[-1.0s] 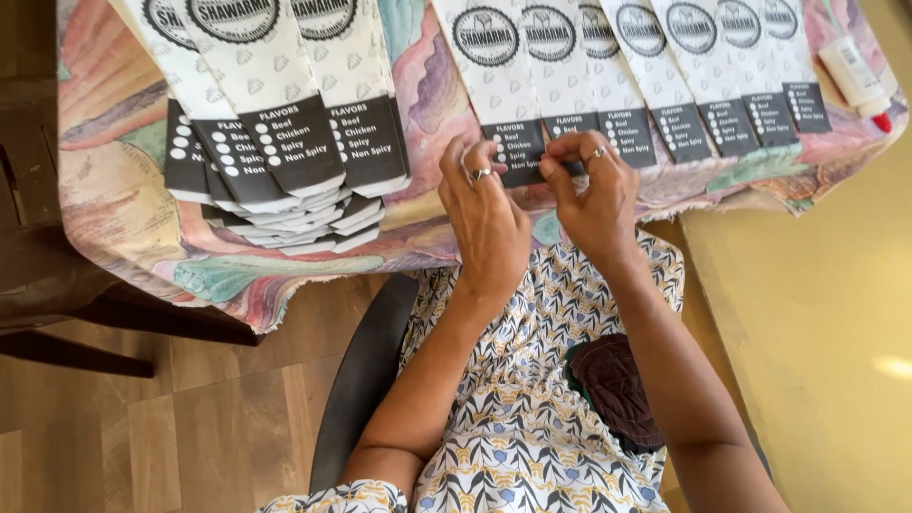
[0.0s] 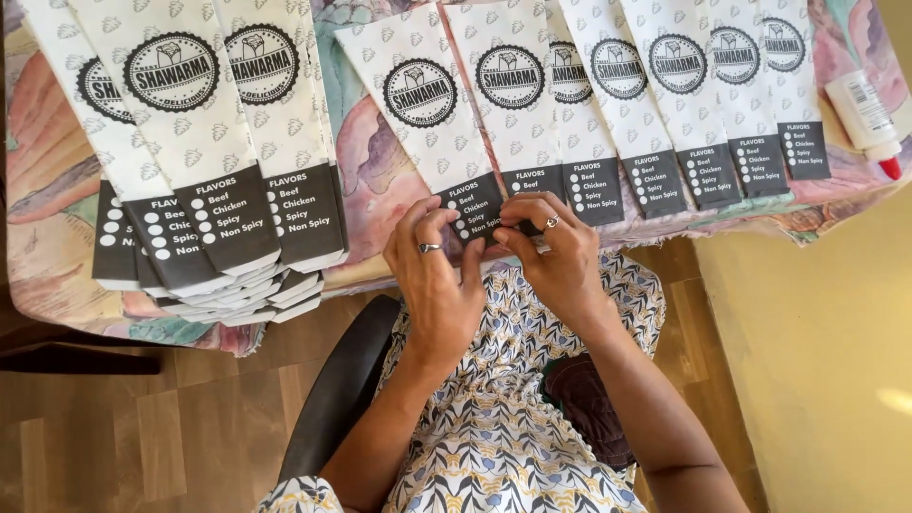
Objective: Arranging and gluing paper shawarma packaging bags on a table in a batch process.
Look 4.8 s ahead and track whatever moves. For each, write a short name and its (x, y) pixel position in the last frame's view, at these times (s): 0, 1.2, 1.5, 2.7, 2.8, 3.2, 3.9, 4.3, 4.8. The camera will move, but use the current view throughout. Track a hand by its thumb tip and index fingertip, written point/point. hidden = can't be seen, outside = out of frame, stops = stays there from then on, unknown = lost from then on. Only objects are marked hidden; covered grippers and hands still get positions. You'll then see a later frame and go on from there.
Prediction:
shawarma paper bag: (789, 70) (789, 70) (789, 70) (789, 70) (789, 70) (789, 70) (789, 70) (789, 70) (763, 79)
dark brown quilted cloth: (587, 406) (587, 406) (587, 406) (587, 375) (585, 378) (589, 388) (608, 389) (652, 331) (686, 316)
left hand: (483, 237)/(454, 215) (464, 244)/(469, 220) (585, 335)/(585, 310) (567, 369)/(577, 363) (568, 363)/(574, 362) (566, 363)/(553, 370) (592, 365)/(586, 361) (655, 339)/(629, 323) (554, 163)/(481, 105)
right hand: (496, 226)/(503, 222) (604, 208)/(607, 193) (628, 305)/(621, 294) (601, 379)/(598, 350) (599, 379)/(597, 351) (604, 385)/(609, 384) (649, 346)/(647, 342) (814, 150)/(821, 125) (734, 158)/(749, 117)

